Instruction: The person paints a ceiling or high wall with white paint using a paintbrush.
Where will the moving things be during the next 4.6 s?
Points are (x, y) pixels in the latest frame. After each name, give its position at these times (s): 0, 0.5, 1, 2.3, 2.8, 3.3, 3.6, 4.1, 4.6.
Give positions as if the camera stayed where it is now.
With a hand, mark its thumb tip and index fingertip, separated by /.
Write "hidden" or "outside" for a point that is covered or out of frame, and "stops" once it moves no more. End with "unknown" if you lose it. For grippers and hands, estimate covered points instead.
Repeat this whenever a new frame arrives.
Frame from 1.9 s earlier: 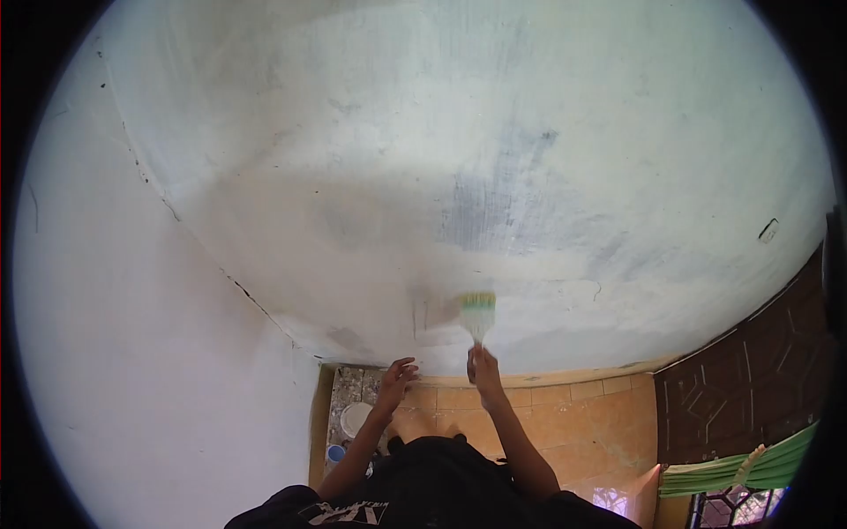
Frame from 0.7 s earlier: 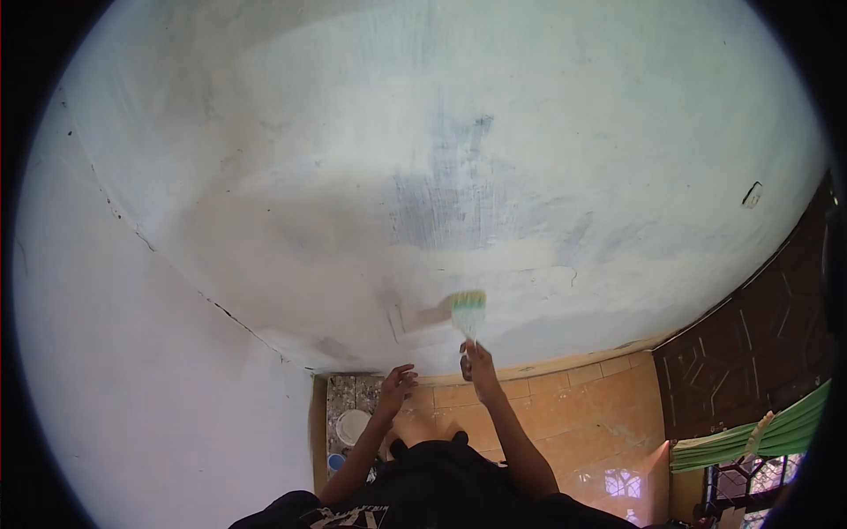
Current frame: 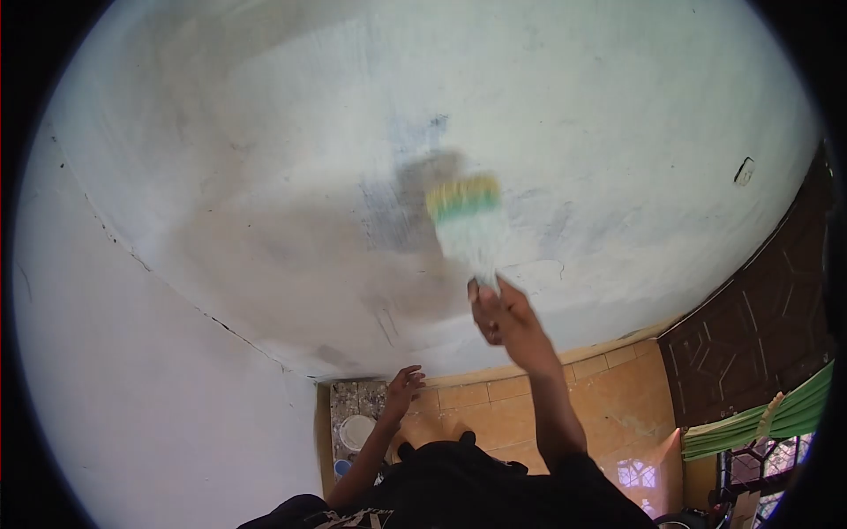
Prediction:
paintbrush with green and yellow bristles: (471, 231) (487, 295) (493, 310) (499, 256) (506, 302) (519, 303) (563, 211) (523, 321) (535, 298)
left hand: (417, 375)/(419, 367) (426, 371)/(427, 364) (447, 366)/(446, 358) (437, 371)/(439, 364) (431, 377)/(434, 370) (445, 368)/(446, 361) (471, 354)/(470, 348) stops
right hand: (487, 282)/(469, 298) (487, 326)/(478, 337) (496, 337)/(492, 347) (517, 296)/(503, 318) (507, 330)/(496, 343) (526, 330)/(518, 344) (576, 252)/(563, 273) (527, 342)/(521, 356) (542, 318)/(535, 334)

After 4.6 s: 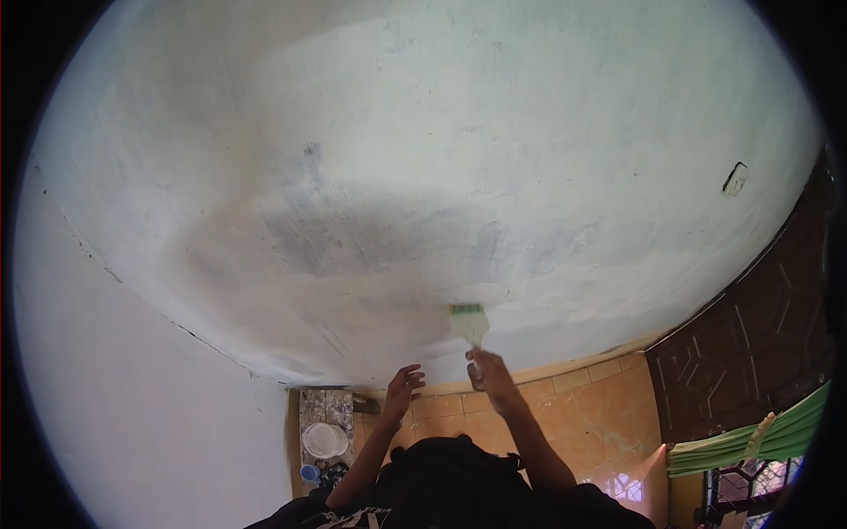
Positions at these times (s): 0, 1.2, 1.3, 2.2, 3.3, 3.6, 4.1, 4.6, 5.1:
paintbrush with green and yellow bristles: (470, 324) (479, 334) (481, 315) (475, 352) (491, 332) (487, 347) (554, 232) (484, 352) (493, 240)
left hand: (417, 375)/(419, 368) (419, 375)/(422, 368) (421, 376)/(423, 369) (416, 382)/(418, 376) (416, 390)/(418, 382) (421, 381)/(420, 370) (417, 345)/(392, 327) (415, 340)/(387, 324) (394, 342)/(371, 327)
right hand: (476, 346)/(469, 362) (487, 358)/(479, 369) (494, 352)/(485, 366) (479, 375)/(472, 383) (492, 361)/(485, 375) (491, 366)/(486, 375) (564, 276)/(547, 299) (491, 373)/(486, 382) (518, 281)/(507, 306)

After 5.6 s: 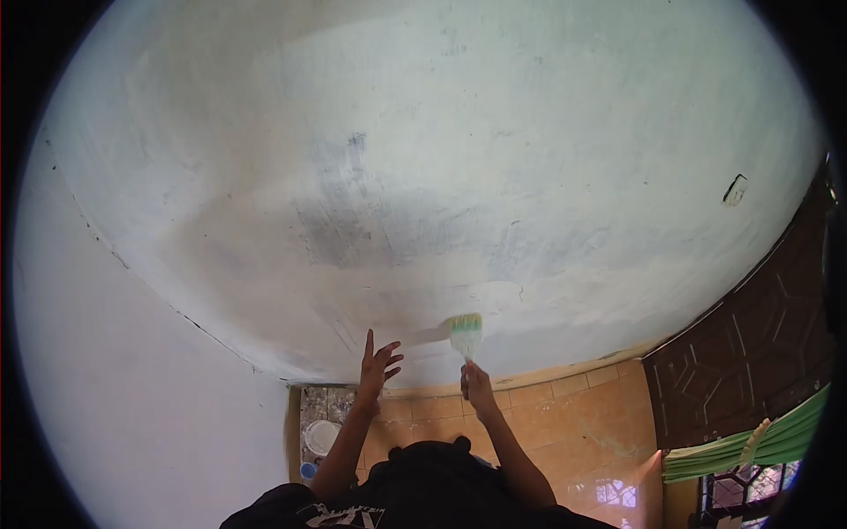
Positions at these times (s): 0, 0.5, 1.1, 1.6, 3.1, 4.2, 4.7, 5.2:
paintbrush with green and yellow bristles: (466, 337) (443, 316) (443, 302) (412, 329) (354, 267) (327, 313) (338, 269) (359, 352)
left hand: (389, 347)/(369, 333) (375, 345)/(359, 330) (361, 346)/(349, 329) (351, 348)/(339, 333) (350, 360)/(332, 345) (305, 352)/(294, 334) (301, 355)/(292, 338) (297, 362)/(291, 345)
right hand: (469, 361)/(463, 377) (457, 347)/(450, 363) (443, 332)/(436, 352) (417, 358)/(411, 371) (380, 310)/(370, 329) (338, 349)/(334, 361) (336, 306)/(336, 327) (358, 366)/(357, 379)

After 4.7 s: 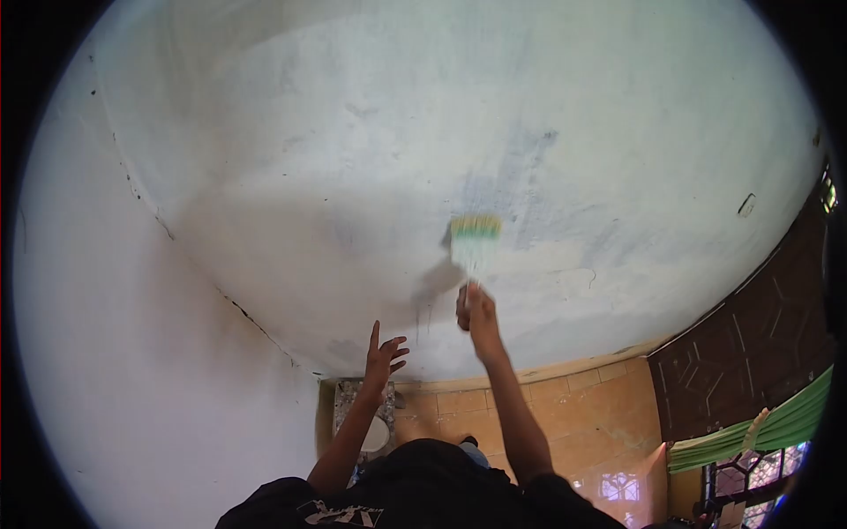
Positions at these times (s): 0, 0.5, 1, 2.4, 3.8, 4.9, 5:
paintbrush with green and yellow bristles: (474, 249) (444, 337) (482, 176) (456, 276) (471, 325) (514, 307) (503, 329)
left hand: (396, 340)/(376, 324) (388, 349)/(372, 332) (395, 348)/(381, 332) (392, 356)/(388, 343) (400, 359)/(400, 350) (450, 345)/(446, 338) (448, 346)/(444, 338)
right hand: (473, 284)/(465, 307) (445, 351)/(441, 364) (488, 217)/(463, 238) (441, 303)/(450, 315) (461, 351)/(470, 362) (502, 334)/(510, 348) (495, 353)/(501, 364)

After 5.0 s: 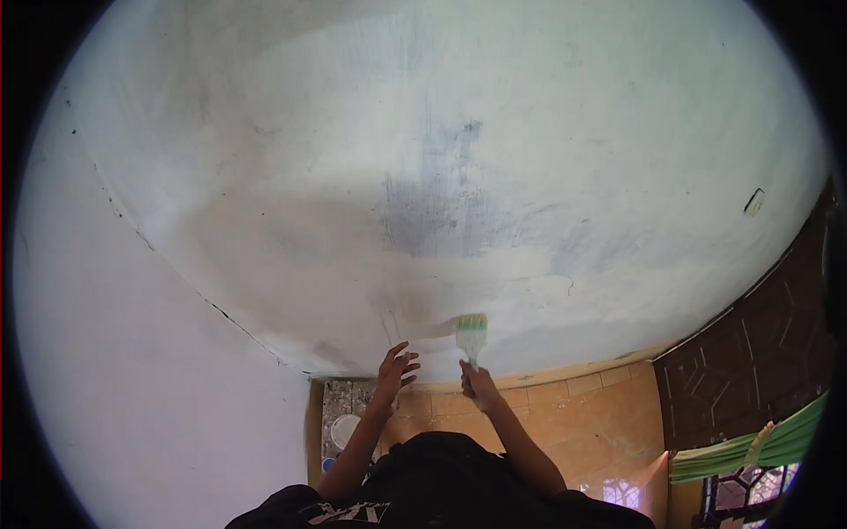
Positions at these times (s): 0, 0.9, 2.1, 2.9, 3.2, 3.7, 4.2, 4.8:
paintbrush with green and yellow bristles: (471, 337) (493, 300) (498, 347) (490, 299) (453, 349) (463, 263) (414, 347) (391, 267)
left hand: (407, 354)/(407, 345) (433, 334)/(425, 321) (457, 328)/(442, 314) (416, 351)/(403, 338) (378, 346)/(366, 332) (351, 327)/(338, 312) (356, 331)/(340, 312) (344, 330)/(336, 311)
right hand: (462, 362)/(467, 374) (485, 326)/(494, 341) (501, 360)/(495, 373) (491, 327)/(484, 343) (457, 365)/(454, 377) (449, 308)/(437, 324) (417, 371)/(412, 382) (394, 310)/(384, 329)

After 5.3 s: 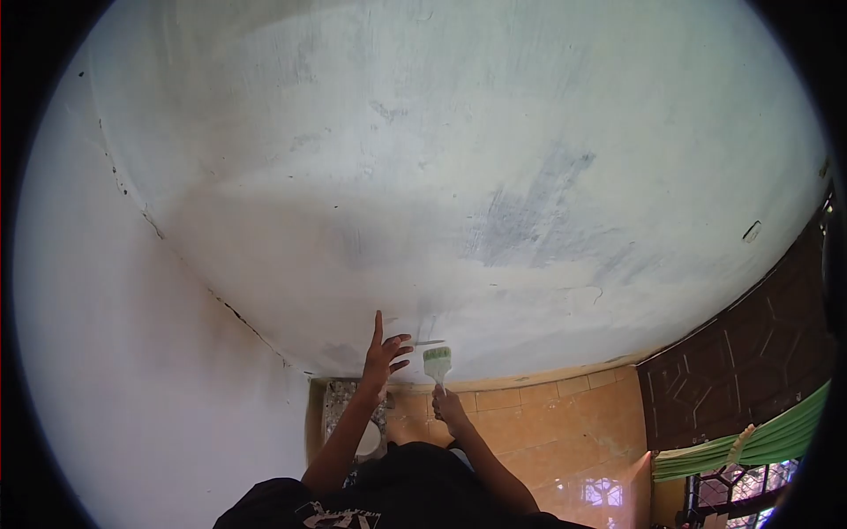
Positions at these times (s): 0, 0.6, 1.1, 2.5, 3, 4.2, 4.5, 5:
paintbrush with green and yellow bristles: (438, 364) (483, 275) (459, 346) (565, 289) (510, 340) (529, 352) (554, 328) (570, 299)
left hand: (398, 338)/(379, 315) (400, 337)/(378, 316) (401, 340)/(378, 314) (441, 369)/(430, 351) (485, 349)/(470, 331) (519, 331)/(497, 316) stops
right hand: (438, 381)/(433, 395) (490, 317)/(472, 335) (465, 367)/(456, 375) (572, 327)/(553, 347) (513, 361)/(508, 377) (531, 370)/(529, 383) (559, 346)/(557, 358) (574, 328)/(566, 343)

